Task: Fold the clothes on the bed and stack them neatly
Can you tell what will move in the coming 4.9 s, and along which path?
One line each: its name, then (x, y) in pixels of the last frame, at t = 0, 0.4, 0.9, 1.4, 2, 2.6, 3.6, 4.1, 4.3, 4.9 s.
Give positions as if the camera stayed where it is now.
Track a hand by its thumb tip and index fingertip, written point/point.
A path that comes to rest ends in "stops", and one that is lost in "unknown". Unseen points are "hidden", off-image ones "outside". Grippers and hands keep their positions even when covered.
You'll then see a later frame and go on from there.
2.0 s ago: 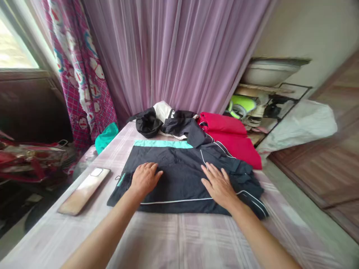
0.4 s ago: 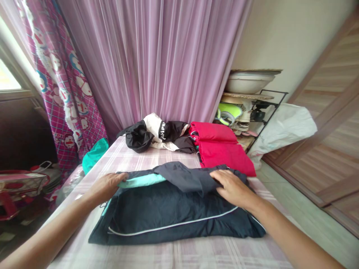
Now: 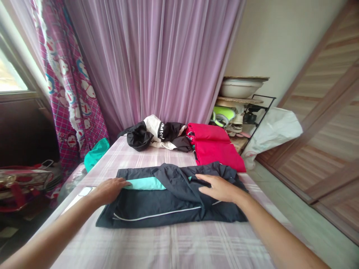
dark navy jacket with white piping: (171, 196) (172, 197) (175, 195) (175, 196) (175, 198) (175, 196) (174, 195) (178, 196) (177, 191) (173, 194)
right hand: (204, 190)/(194, 177) (209, 215)/(215, 223) (215, 162)/(214, 155) (207, 158)/(206, 152) (192, 174)/(191, 166) (225, 184)/(219, 182) (218, 183)/(208, 178) (215, 180)/(210, 182) (213, 176)/(216, 182) (211, 173)/(210, 174)

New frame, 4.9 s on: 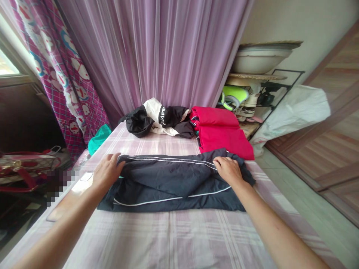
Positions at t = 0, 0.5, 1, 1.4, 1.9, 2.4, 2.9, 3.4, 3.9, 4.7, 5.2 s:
dark navy jacket with white piping: (173, 182) (175, 183) (175, 183) (175, 183) (175, 183) (175, 183) (178, 184) (181, 188) (179, 194) stops
left hand: (125, 161)/(123, 154) (172, 172)/(166, 160) (162, 172)/(156, 160) (151, 169)/(146, 159) (143, 170)/(139, 160) (141, 167)/(139, 157) (142, 167)/(140, 158) (138, 170)/(139, 161) stops
right hand: (214, 161)/(213, 162) (186, 167)/(185, 159) (204, 160)/(204, 152) (186, 171)/(186, 163) (173, 170)/(174, 161) (168, 175)/(170, 165) (235, 159)/(241, 157) (250, 169)/(252, 175) (234, 164)/(239, 169) (211, 168)/(212, 160) (187, 176)/(184, 166)

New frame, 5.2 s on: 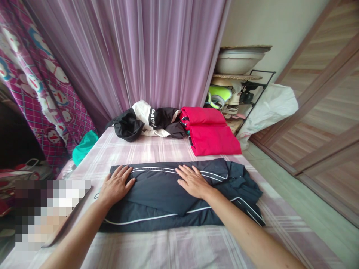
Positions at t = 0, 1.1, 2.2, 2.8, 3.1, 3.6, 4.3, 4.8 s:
dark navy jacket with white piping: (175, 194) (170, 193) (177, 193) (179, 194) (179, 195) (178, 196) (199, 190) (195, 189)
left hand: (133, 179)/(132, 168) (118, 170)/(115, 167) (112, 181)/(107, 186) (113, 183)/(104, 190) (114, 180)/(105, 191) (112, 173)/(112, 173) (193, 171)/(189, 168) (164, 161)/(163, 155)
right hand: (181, 176)/(179, 167) (215, 159)/(213, 157) (181, 178)/(181, 170) (182, 178)/(182, 171) (179, 181)/(177, 170) (162, 204)/(159, 194) (208, 175)/(202, 170) (237, 169)/(239, 172)

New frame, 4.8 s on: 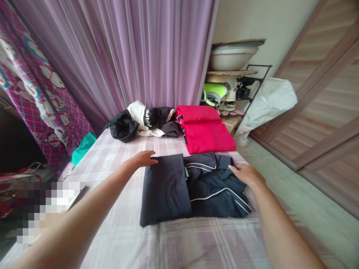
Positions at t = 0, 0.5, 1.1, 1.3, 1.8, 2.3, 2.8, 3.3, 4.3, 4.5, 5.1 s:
dark navy jacket with white piping: (188, 187) (168, 176) (154, 177) (154, 177) (154, 176) (154, 176) (154, 176) (154, 176) (145, 177) (147, 168) (149, 170)
left hand: (157, 161)/(157, 154) (140, 182)/(134, 189) (130, 173)/(127, 168) (130, 168)/(129, 163) (145, 175)/(146, 164) (155, 177)/(154, 165) (143, 185)/(142, 171) (126, 208)/(131, 190) (111, 165)/(111, 171) (125, 152)/(121, 151) (142, 156)/(145, 150)
right hand: (230, 166)/(233, 168) (172, 121)/(173, 121) (182, 166)/(183, 164) (179, 174)/(177, 164) (168, 171)/(165, 163) (159, 173)/(158, 164) (166, 181)/(165, 170) (184, 208)/(176, 187) (175, 154)/(176, 149) (168, 147)/(174, 138) (152, 153)/(151, 147)

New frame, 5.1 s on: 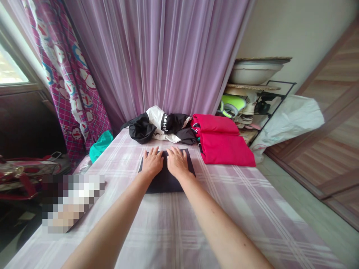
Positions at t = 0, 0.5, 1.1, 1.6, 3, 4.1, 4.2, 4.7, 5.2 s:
dark navy jacket with white piping: (166, 172) (166, 172) (166, 172) (167, 172) (168, 183) stops
left hand: (159, 159)/(161, 153) (162, 163)/(161, 156) (149, 171)/(148, 164) (147, 170)/(143, 165) (165, 165)/(164, 159) (181, 166)/(179, 161) (174, 167)/(171, 161) (164, 170)/(162, 162) (165, 170)/(161, 162)
right hand: (170, 157)/(168, 151) (169, 163)/(175, 156) (183, 171)/(185, 164) (191, 175)/(192, 176) (185, 172)/(185, 166) (184, 180)/(182, 171) (183, 180)/(182, 172) (168, 161)/(167, 153) (182, 159)/(182, 152)

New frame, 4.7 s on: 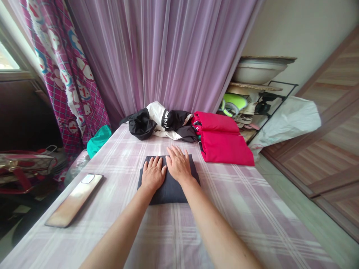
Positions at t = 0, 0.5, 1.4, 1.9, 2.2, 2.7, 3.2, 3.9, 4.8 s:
dark navy jacket with white piping: (168, 180) (168, 180) (170, 175) (232, 135) (233, 142) stops
black and white lettered jacket: (160, 122) (160, 122) (160, 122) (160, 122) (160, 122) (160, 122) (161, 121) (163, 132) (165, 151)
left hand: (165, 167)/(162, 158) (165, 167)/(162, 159) (150, 168)/(147, 170) (207, 138)/(204, 135) (194, 153)/(195, 147) (184, 140)/(181, 132) (184, 137)/(184, 133) (169, 155)/(173, 157) (144, 165)/(150, 152)
right hand: (169, 158)/(168, 150) (183, 156)/(183, 150) (195, 175)/(195, 177) (252, 137)/(252, 138) (226, 134)/(229, 129) (217, 138)/(219, 134) (216, 138)/(219, 134) (218, 138)/(220, 135) (212, 178)/(207, 176)

